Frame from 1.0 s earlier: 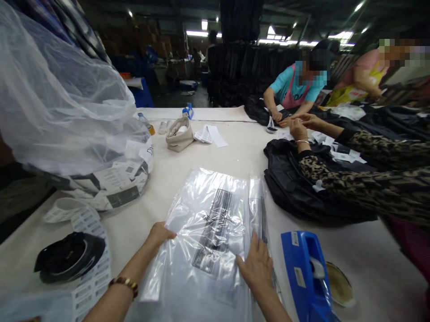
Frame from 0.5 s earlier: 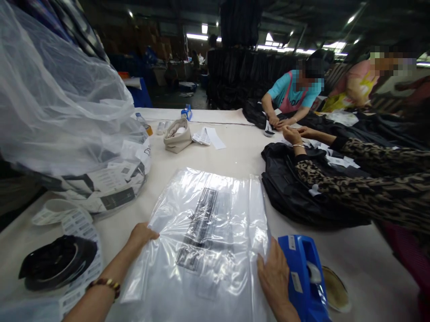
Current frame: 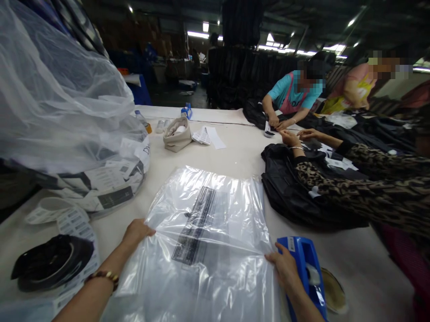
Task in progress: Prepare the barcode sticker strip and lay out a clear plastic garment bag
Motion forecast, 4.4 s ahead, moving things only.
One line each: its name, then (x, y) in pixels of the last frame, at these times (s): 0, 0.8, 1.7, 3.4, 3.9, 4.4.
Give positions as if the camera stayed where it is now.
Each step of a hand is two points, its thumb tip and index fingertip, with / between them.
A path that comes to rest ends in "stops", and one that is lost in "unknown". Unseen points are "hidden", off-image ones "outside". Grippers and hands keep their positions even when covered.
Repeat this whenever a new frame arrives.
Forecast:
stack of clear plastic garment bags: (203, 247) (200, 243) (202, 248) (213, 215) (204, 226) (203, 229)
left hand: (154, 231)/(153, 230) (210, 246)/(209, 229) (238, 267)/(238, 243) (178, 194)/(176, 193) (177, 239)/(175, 223) (178, 249)/(178, 230)
right hand: (270, 253)/(276, 243) (262, 240)/(271, 243) (289, 255)/(283, 252) unknown

